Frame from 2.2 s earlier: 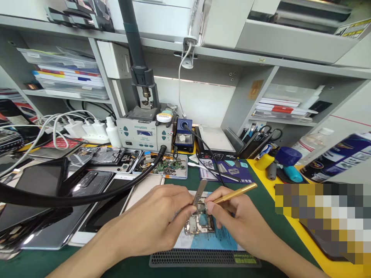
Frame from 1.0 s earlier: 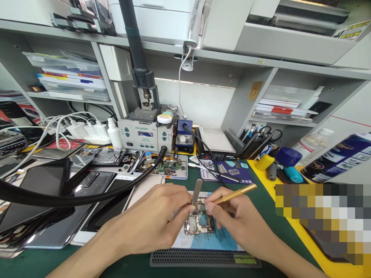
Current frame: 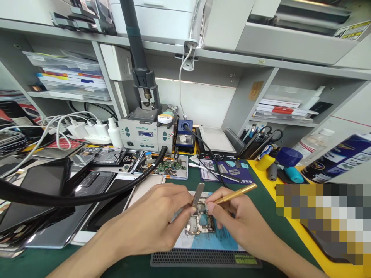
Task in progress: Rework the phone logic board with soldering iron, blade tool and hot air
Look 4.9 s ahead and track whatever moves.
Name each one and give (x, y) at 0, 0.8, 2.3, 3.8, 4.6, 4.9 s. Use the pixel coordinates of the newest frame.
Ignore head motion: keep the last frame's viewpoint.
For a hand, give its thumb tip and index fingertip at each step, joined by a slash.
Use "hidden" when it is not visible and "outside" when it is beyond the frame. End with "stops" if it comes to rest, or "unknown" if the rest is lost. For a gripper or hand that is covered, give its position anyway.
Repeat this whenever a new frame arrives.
metal tweezers: (197, 197) (194, 192) stops
left hand: (190, 208)/(188, 219) (190, 203)/(184, 217) (190, 203)/(191, 211) (189, 203)/(185, 213) stops

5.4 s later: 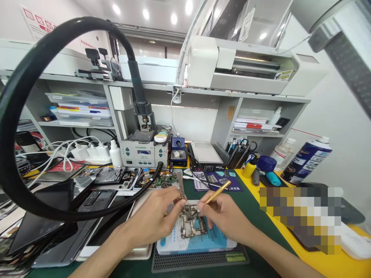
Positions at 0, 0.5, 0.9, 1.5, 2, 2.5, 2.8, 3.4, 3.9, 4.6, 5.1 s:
metal tweezers: (181, 188) (172, 171) (179, 167) (182, 175) (188, 179) (175, 181) (177, 185) (175, 189) (180, 187) (192, 191) (212, 197)
gold-handled blade tool: (215, 195) (241, 165) (227, 163) (216, 177) (218, 176) (217, 177) (218, 178) (213, 175) (212, 175) hidden hidden
left hand: (184, 200)/(180, 212) (176, 185)/(177, 189) (175, 184)/(176, 182) (177, 187)/(180, 185) (181, 190)/(183, 192) (175, 183)/(177, 183) (176, 187)/(179, 184) (180, 187)/(179, 191) (179, 182)/(179, 185) (179, 180)/(182, 184) (192, 198)/(196, 192)
right hand: (196, 203)/(202, 212) (223, 166)/(222, 173) (217, 171)/(215, 172) (210, 175)/(209, 177) (213, 172)/(212, 176) (209, 178)/(209, 181) (210, 177)/(210, 181) (216, 172)/(214, 172) (217, 172)/(217, 170) (204, 198)/(202, 189) (208, 196)/(200, 192)

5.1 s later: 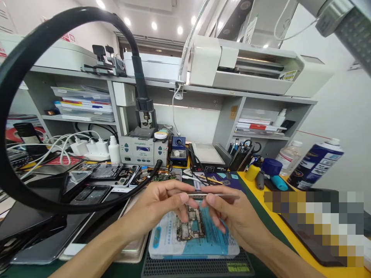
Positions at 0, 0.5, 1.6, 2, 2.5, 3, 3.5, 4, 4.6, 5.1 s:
phone logic board: (190, 223) (190, 221) (190, 207) (197, 197) (184, 194) (184, 195) (183, 196) (184, 197) stops
metal tweezers: (212, 195) (226, 197) (218, 195) (222, 188) (230, 197) (223, 195) (229, 195) (220, 206) (207, 207) (204, 209)
left hand: (190, 193)/(195, 188) (180, 241)/(187, 199) (175, 170)/(203, 186) (194, 170)/(215, 183) (181, 171)/(204, 184) (180, 172)/(203, 184) (181, 173)/(202, 186) (184, 176)/(196, 186) stops
right hand: (208, 192)/(199, 190) (220, 182)/(221, 203) (198, 200)/(209, 217) (204, 186)/(203, 199) (223, 189)/(214, 207) (213, 194)/(211, 213) (208, 189)/(200, 187) (201, 196)/(192, 192) (197, 202)/(190, 198) (195, 204)/(187, 201)

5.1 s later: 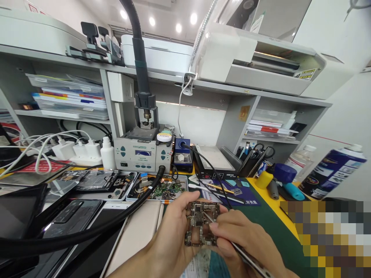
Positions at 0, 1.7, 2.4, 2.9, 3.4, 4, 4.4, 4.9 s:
metal tweezers: (239, 248) (226, 217) (228, 239) (230, 259) (220, 261) (217, 261) (219, 263) (220, 262)
left hand: (200, 193)/(215, 202) (198, 185)/(211, 190) unknown
right hand: (224, 240)/(211, 233) (229, 223)/(214, 214) unknown

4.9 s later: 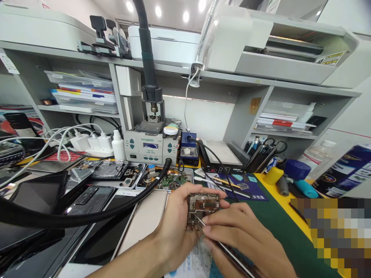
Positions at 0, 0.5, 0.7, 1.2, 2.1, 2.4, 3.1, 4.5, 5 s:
right hand: (214, 233)/(207, 235) (216, 234)/(203, 244) (214, 236)/(203, 242) (215, 237)/(206, 239) (215, 238)/(206, 243) stops

